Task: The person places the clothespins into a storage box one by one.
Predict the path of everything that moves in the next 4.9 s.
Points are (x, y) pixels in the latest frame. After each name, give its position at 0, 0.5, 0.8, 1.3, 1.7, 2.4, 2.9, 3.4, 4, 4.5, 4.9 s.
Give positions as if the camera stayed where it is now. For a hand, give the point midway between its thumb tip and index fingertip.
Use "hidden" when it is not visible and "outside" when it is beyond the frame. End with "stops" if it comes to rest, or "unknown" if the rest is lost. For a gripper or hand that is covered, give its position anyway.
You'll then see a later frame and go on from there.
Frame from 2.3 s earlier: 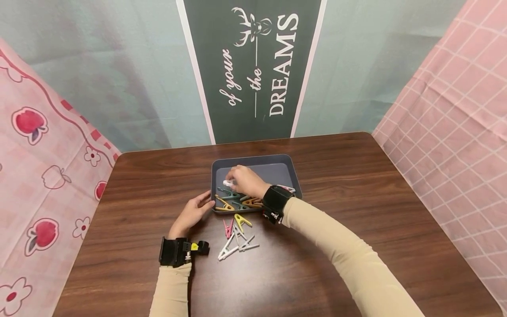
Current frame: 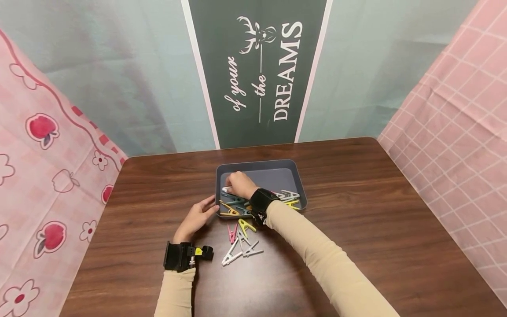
right hand: (231, 190) (230, 192) (229, 190) (229, 194) (229, 207) (241, 230) (264, 233) (278, 229) (280, 230) stops

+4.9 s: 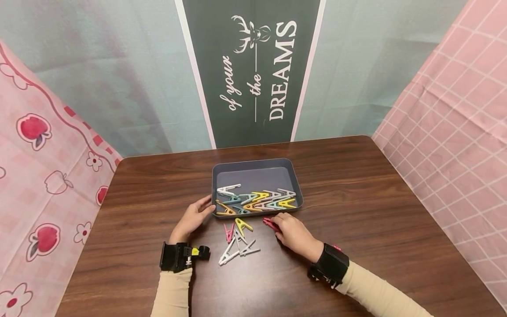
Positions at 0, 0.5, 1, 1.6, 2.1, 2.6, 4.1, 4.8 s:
red clothespin: (271, 224) (270, 224) (264, 226) (253, 219) (249, 209) (246, 202) (240, 188) (240, 189)
right hand: (279, 229) (278, 228) (272, 229) (261, 221) (258, 211) (253, 203) (248, 189) (249, 189)

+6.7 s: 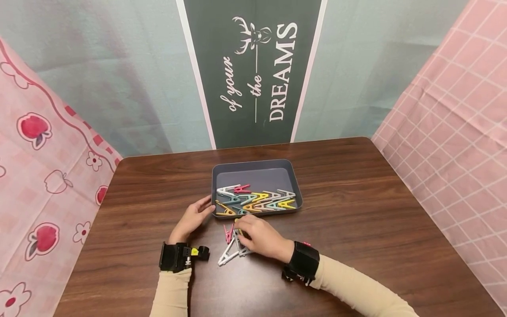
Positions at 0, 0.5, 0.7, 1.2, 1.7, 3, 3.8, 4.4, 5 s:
white clothespin: (227, 255) (227, 255) (226, 257) (226, 264) (225, 268) (239, 235) (249, 212) (252, 202) (255, 194)
right hand: (239, 235) (234, 252) (232, 258) (231, 263) (232, 268) (244, 236) (255, 215) (258, 204) (261, 197)

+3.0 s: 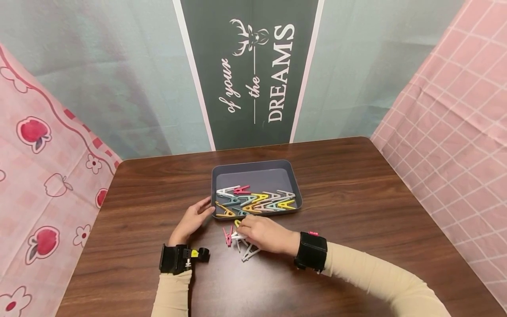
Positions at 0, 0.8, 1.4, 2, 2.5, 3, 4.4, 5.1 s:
white clothespin: (238, 236) (248, 213) (251, 203) (255, 195) (258, 189) stops
right hand: (244, 237) (255, 216) (258, 205) (261, 198) (264, 190) (263, 188) (264, 187) (264, 200)

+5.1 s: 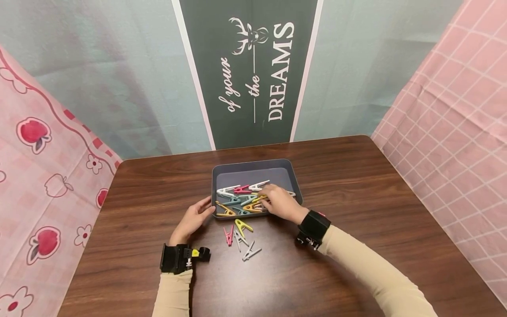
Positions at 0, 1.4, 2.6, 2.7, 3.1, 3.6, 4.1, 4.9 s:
gray clothespin: (250, 253) (250, 253) (251, 255) (250, 255) (251, 253) (252, 244) (254, 233) (259, 216)
right hand: (264, 200) (255, 243) (257, 257) (257, 257) (258, 255) (259, 244) (262, 234) (266, 219)

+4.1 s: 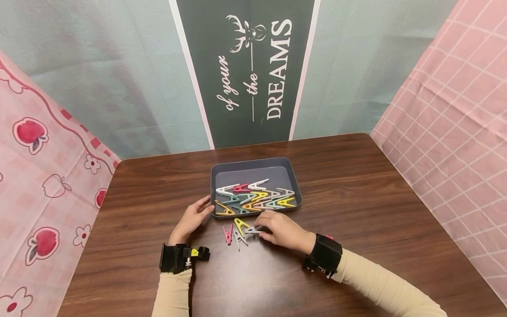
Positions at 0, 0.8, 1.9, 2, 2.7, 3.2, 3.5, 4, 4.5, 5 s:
gray clothespin: (253, 232) (258, 215) (268, 199) (269, 198) (274, 189) (272, 185) stops
right hand: (261, 233) (265, 218) (274, 200) (274, 199) (281, 191) (279, 185) stops

